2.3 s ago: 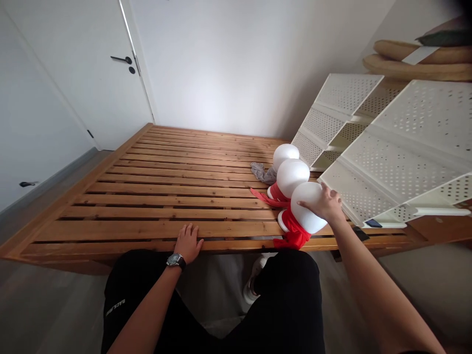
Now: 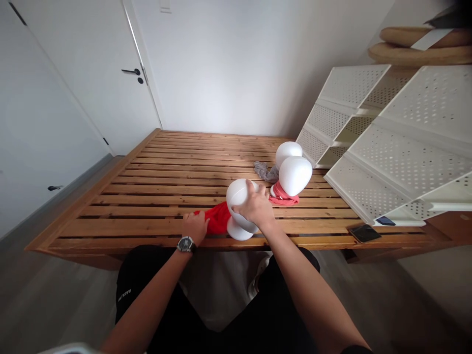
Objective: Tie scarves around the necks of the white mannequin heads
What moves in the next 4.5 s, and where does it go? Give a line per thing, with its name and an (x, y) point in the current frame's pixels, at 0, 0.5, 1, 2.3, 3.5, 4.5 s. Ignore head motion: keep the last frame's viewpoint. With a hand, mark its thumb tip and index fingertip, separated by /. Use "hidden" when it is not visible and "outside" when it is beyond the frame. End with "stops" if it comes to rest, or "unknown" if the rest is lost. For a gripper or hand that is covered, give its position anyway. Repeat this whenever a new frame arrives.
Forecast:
white mannequin head: (243, 207) (251, 201) hidden (173, 158) stops
white mannequin head: (294, 177) (294, 177) (294, 177) (286, 178) (241, 206) (288, 215)
coral red scarf: (282, 196) (282, 196) (282, 196) (282, 196) (237, 235) (253, 268)
left hand: (209, 220)/(205, 220) (251, 227)/(238, 206) unknown
right hand: (235, 208)/(249, 180) (240, 197)/(263, 174) (257, 181)/(271, 166) (282, 172)/(303, 151) (232, 204)/(250, 182) (291, 228)/(322, 189)

